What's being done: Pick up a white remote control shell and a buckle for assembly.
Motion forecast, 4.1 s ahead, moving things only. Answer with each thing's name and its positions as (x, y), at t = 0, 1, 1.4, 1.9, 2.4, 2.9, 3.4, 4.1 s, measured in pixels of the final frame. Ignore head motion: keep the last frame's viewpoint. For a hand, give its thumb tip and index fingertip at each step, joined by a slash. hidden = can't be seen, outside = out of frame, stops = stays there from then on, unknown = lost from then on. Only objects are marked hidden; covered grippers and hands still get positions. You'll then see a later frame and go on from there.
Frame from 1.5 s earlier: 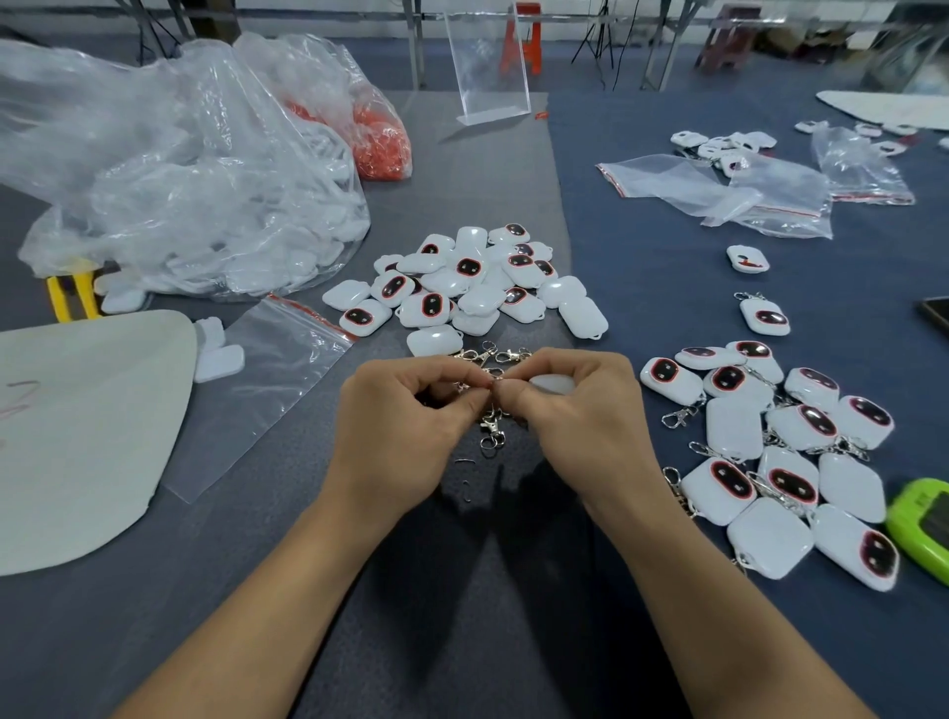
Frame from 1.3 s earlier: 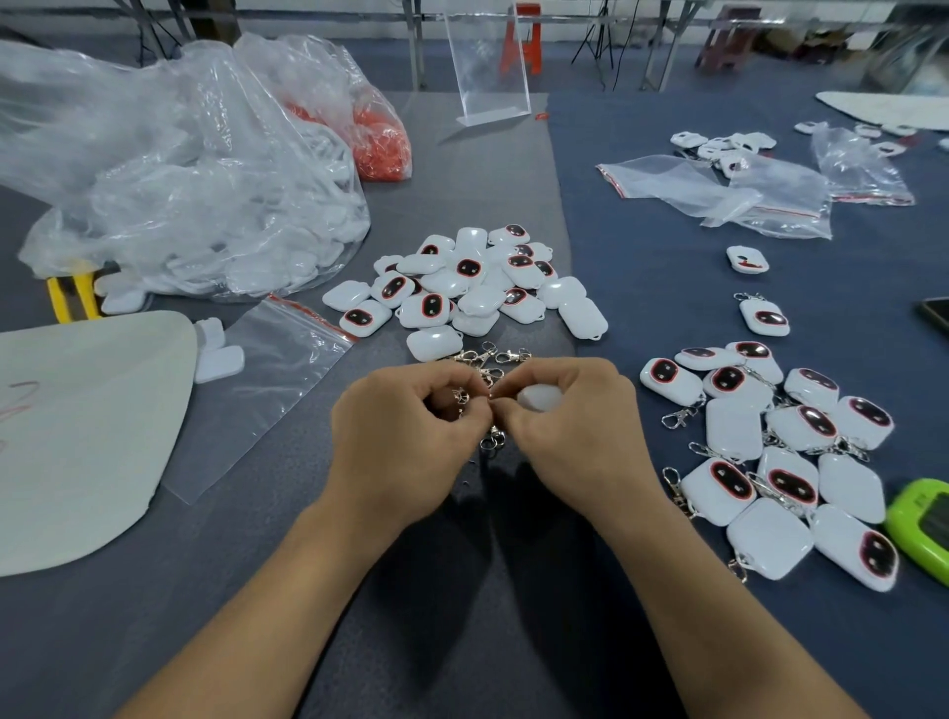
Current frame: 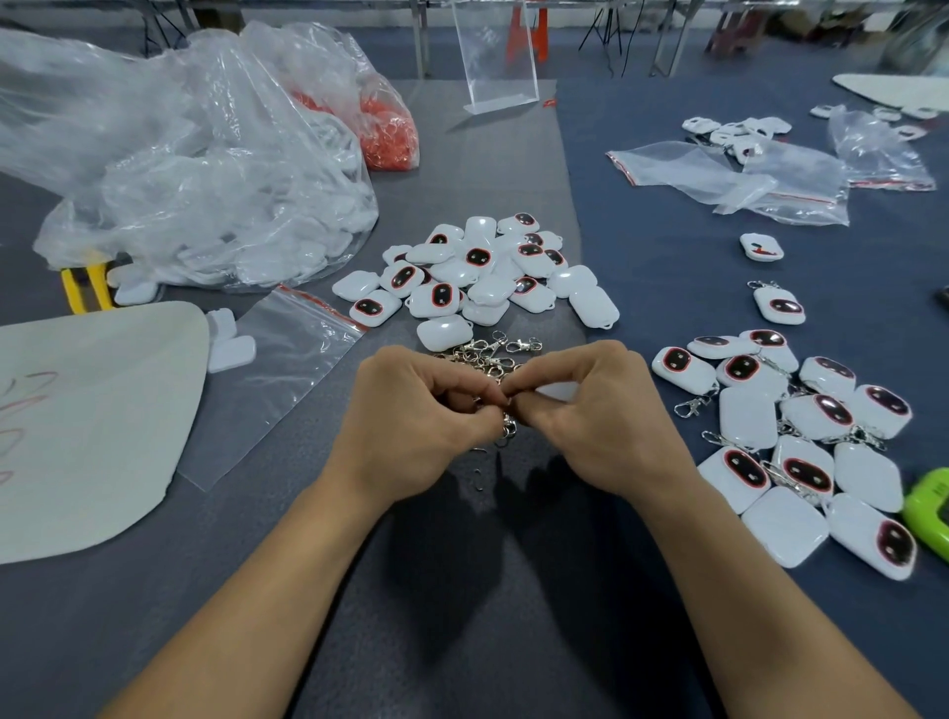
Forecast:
white remote control shell: (558, 391) (546, 393) (542, 394) (539, 399) (537, 403) (543, 401) (552, 382) (545, 368)
metal keychain buckle: (494, 400) (482, 424) (487, 423) (506, 423) (501, 421) (505, 417) (517, 387) (509, 374)
left hand: (498, 409)/(510, 401) (502, 435)/(491, 425) (517, 433)/(523, 417) (510, 434)/(533, 402) (505, 432)/(517, 421) (514, 425)/(515, 418) (525, 390)/(522, 387) (517, 378)/(524, 368)
right hand: (514, 393)/(497, 390) (534, 360)/(523, 361) (534, 396)/(536, 373) (539, 394)/(540, 379) (538, 399)/(539, 385) (543, 397)/(546, 383) (547, 375)/(549, 368) (540, 359)/(548, 345)

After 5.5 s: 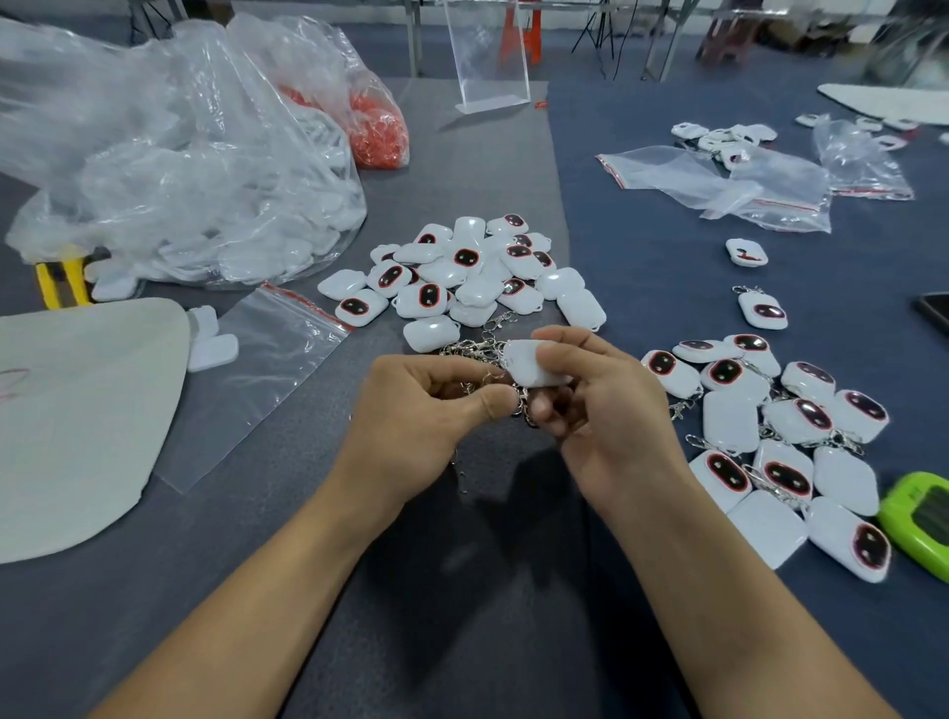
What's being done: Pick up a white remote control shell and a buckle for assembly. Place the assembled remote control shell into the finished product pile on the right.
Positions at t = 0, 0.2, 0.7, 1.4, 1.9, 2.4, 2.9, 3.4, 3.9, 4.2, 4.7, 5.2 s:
white remote control shell: (535, 362) (534, 365) (535, 367) (567, 363) (620, 384) (678, 408) stops
white remote control shell: (581, 308) (581, 308) (581, 308) (581, 308) (581, 308) (578, 305) (577, 344) (542, 368) (561, 366) (554, 374) (541, 385) (553, 377)
left hand: (527, 388)/(516, 370) (502, 368)/(513, 364) (513, 383)/(521, 395) (506, 389)/(507, 375) (498, 402)/(493, 337) (471, 381)/(473, 383) (472, 376)/(473, 358) (468, 371)/(467, 329) (488, 374)/(499, 352) (491, 371)/(495, 362) (482, 375)/(495, 357) (490, 383)/(500, 372)
right hand: (531, 355)/(531, 342) (528, 357)/(528, 344) (534, 359)/(528, 347) (572, 352)/(560, 343) (670, 387)/(639, 369) (577, 366)/(564, 314) (583, 356)/(569, 332) (492, 379)/(499, 357) (506, 360)/(503, 355) (498, 372)/(497, 367) (489, 387)/(488, 383) (496, 376)/(486, 368)

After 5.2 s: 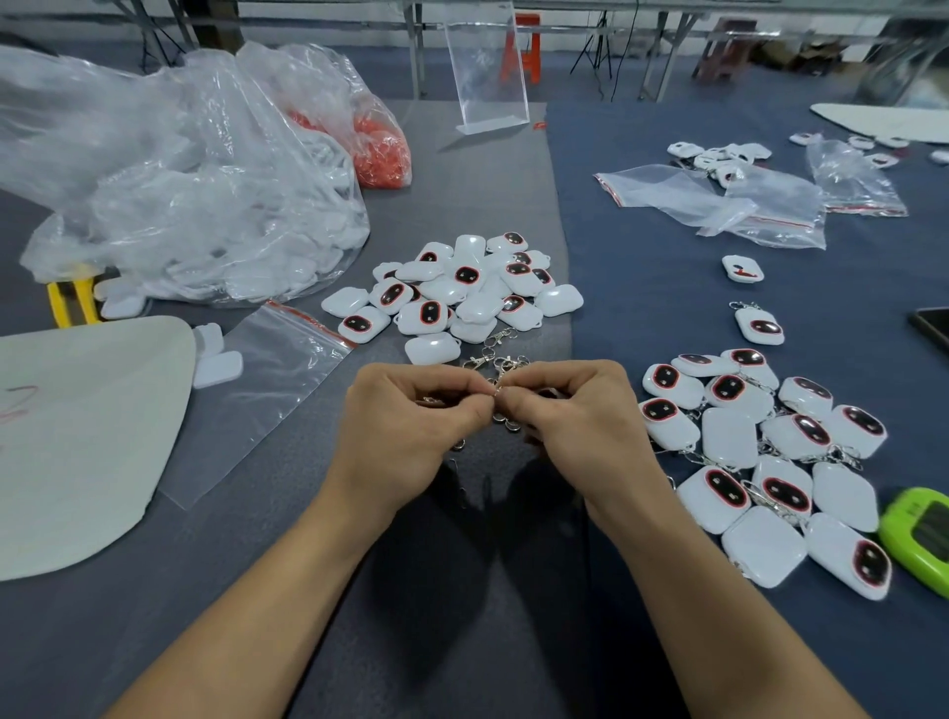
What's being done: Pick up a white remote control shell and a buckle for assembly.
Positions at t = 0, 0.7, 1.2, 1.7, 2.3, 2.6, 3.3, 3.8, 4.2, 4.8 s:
white remote control shell: (552, 394) (547, 398) (543, 403) (557, 376) (524, 409) (527, 420) (518, 420) (531, 405) (528, 413) (529, 391)
metal keychain buckle: (494, 390) (492, 402) (487, 410) hidden hidden hidden (486, 429) (488, 406) (488, 418) (488, 400)
left hand: (490, 400)/(499, 390) (488, 411)/(494, 402) (485, 430)/(492, 421) (506, 463)/(501, 450) (497, 453)/(515, 430) (498, 453)/(510, 437) (487, 435)/(489, 433) (511, 412)/(499, 391) (517, 429)/(501, 422) (511, 404)/(512, 403)
right hand: (496, 394)/(486, 386) (495, 401)/(486, 394) (490, 414)/(482, 406) (536, 392)/(532, 358) (519, 401)/(525, 385) (521, 411)/(513, 396) (515, 410)/(513, 405) (523, 397)/(513, 390) (520, 402)/(510, 397) (526, 384)/(514, 379)

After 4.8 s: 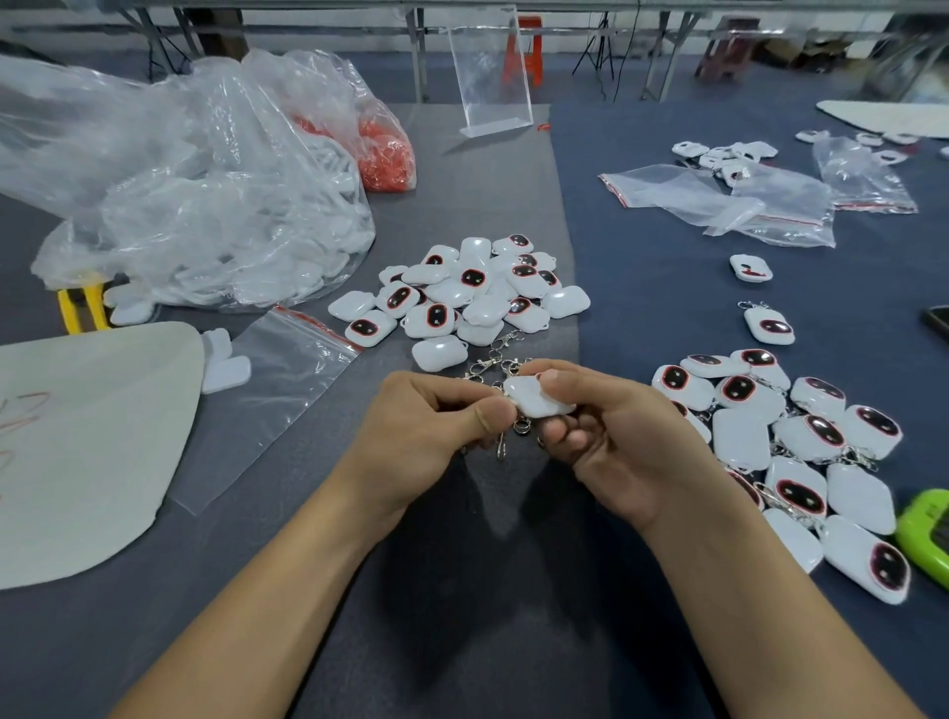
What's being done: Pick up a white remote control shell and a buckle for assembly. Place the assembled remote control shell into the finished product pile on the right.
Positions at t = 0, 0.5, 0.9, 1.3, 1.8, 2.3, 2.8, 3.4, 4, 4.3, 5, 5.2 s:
white remote control shell: (538, 394) (531, 389) (531, 386) (538, 387) (548, 379) (538, 383) (540, 384) (545, 401) (660, 396) (669, 401) (688, 411) (688, 411)
white remote control shell: (526, 314) (526, 314) (526, 314) (526, 314) (526, 314) (526, 314) (526, 314) (526, 314) (526, 314) (526, 314) (525, 335) (521, 337)
metal keychain buckle: (497, 403) (494, 396) (495, 398) (502, 389) (499, 385) (502, 401) (508, 385) (511, 413) (626, 434) hidden hidden hidden
metal keychain buckle: hidden hidden hidden hidden hidden hidden hidden hidden hidden (471, 407) (473, 385) (468, 392)
left hand: (520, 406)/(521, 406) (506, 409)/(508, 396) (498, 412)/(490, 429) (513, 400)/(528, 409) (495, 402)/(508, 367) (511, 411)/(506, 423) (515, 400)/(532, 401) (515, 423)/(520, 414) (488, 411)/(487, 392) (487, 408)/(487, 386) (462, 376)/(465, 370) (452, 394)/(473, 375)
right hand: (533, 387)/(522, 382) (527, 379)/(514, 366) (523, 378)/(516, 362) (535, 378)/(514, 367) (544, 368)/(527, 356) (535, 370)/(524, 354) (538, 376)/(516, 364) (544, 385)/(525, 369) (632, 386)/(618, 398) (650, 413)/(614, 367) (555, 358)/(526, 337) (546, 364)/(514, 314)

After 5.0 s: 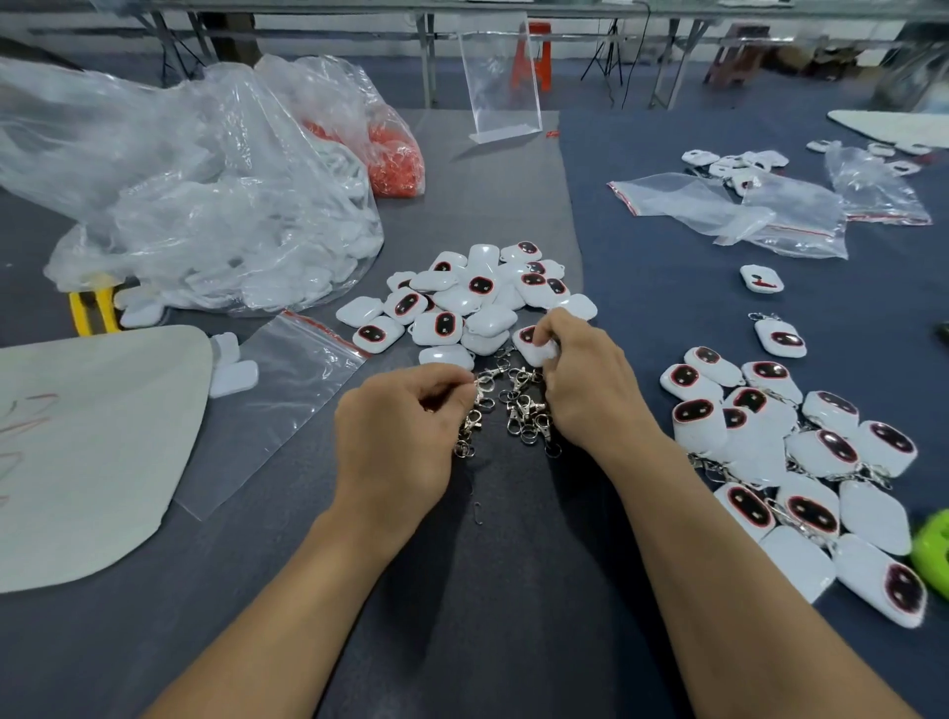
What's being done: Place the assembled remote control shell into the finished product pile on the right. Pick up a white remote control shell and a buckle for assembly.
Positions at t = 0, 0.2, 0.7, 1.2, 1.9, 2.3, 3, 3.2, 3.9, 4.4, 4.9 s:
white remote control shell: (534, 344) (530, 346) (527, 380) (541, 352) (545, 384) (546, 381) (548, 385) (548, 388) (550, 383) (605, 376) (556, 416)
metal keychain buckle: (480, 394) (476, 401) (479, 404) (474, 403) (487, 383) (488, 382) (497, 403) (497, 410) (489, 400) (492, 424) (494, 446)
left hand: (470, 385)/(473, 379) (460, 403)/(481, 385) (463, 399)/(476, 381) (455, 384)/(477, 362) (484, 381)/(492, 364) (484, 380)/(494, 368) (494, 408)/(502, 391) (492, 421)/(503, 409) (479, 405)/(497, 396) (525, 455)/(517, 444) (516, 458)/(515, 452)
right hand: (563, 367)/(534, 346) (554, 373)/(522, 322) (572, 391)/(535, 338) (527, 361)/(524, 345) (495, 387)/(492, 387) (496, 381)/(488, 379) (507, 391)/(491, 391) (508, 399)/(489, 397) (493, 398)/(491, 400) (590, 390)/(540, 370) (535, 395)/(541, 390)

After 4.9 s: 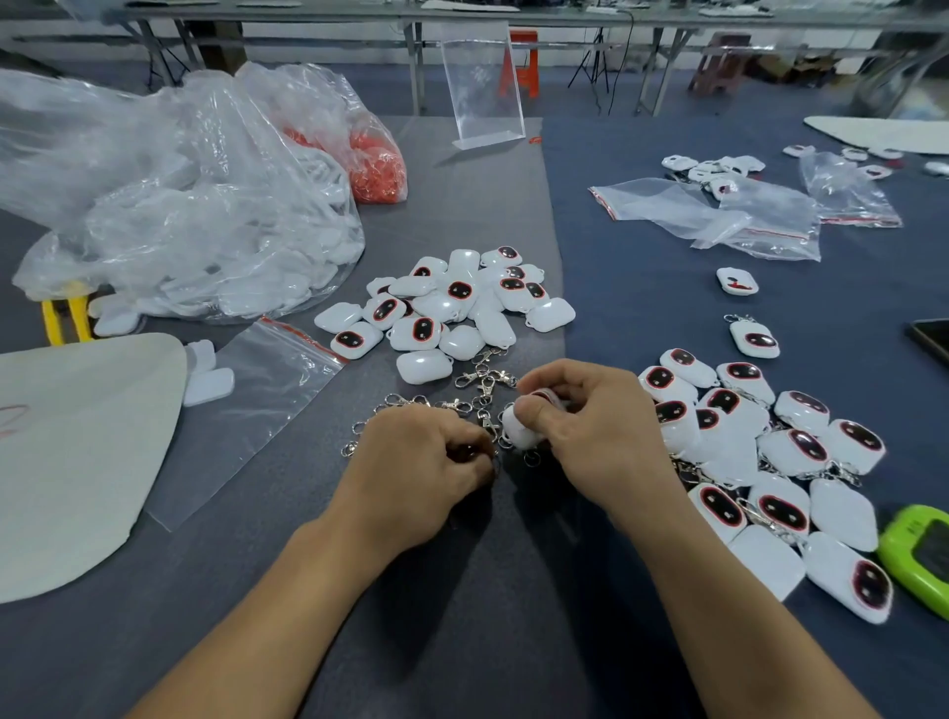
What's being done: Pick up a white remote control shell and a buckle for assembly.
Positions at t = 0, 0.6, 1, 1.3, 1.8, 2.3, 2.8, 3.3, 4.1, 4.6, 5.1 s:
white remote control shell: (528, 420) (516, 429) (513, 433) (509, 436) (522, 418) (526, 418) (517, 399) (504, 404) (520, 403) stops
metal keychain buckle: (470, 451) (480, 446) (479, 445) (478, 443) (486, 431) (490, 431) (483, 399) (467, 423) (477, 410) stops
left hand: (491, 462)/(492, 456) (488, 456)/(498, 446) (485, 457)/(495, 448) (489, 459)/(496, 437) (482, 431)/(487, 421) (494, 439)/(497, 424) (498, 408)/(504, 412) (479, 428)/(477, 432) (487, 410)/(497, 404) (482, 414)/(489, 400) (481, 420)/(488, 416)
right hand: (511, 399)/(517, 394) (528, 418)/(505, 407) (524, 420)/(499, 414) (528, 429)/(500, 417) (535, 418)/(512, 399) (537, 420)/(514, 399) (527, 405)/(506, 379) (520, 402)/(494, 378) (536, 406)/(512, 383) (525, 404)/(504, 379) (524, 399)/(505, 370)

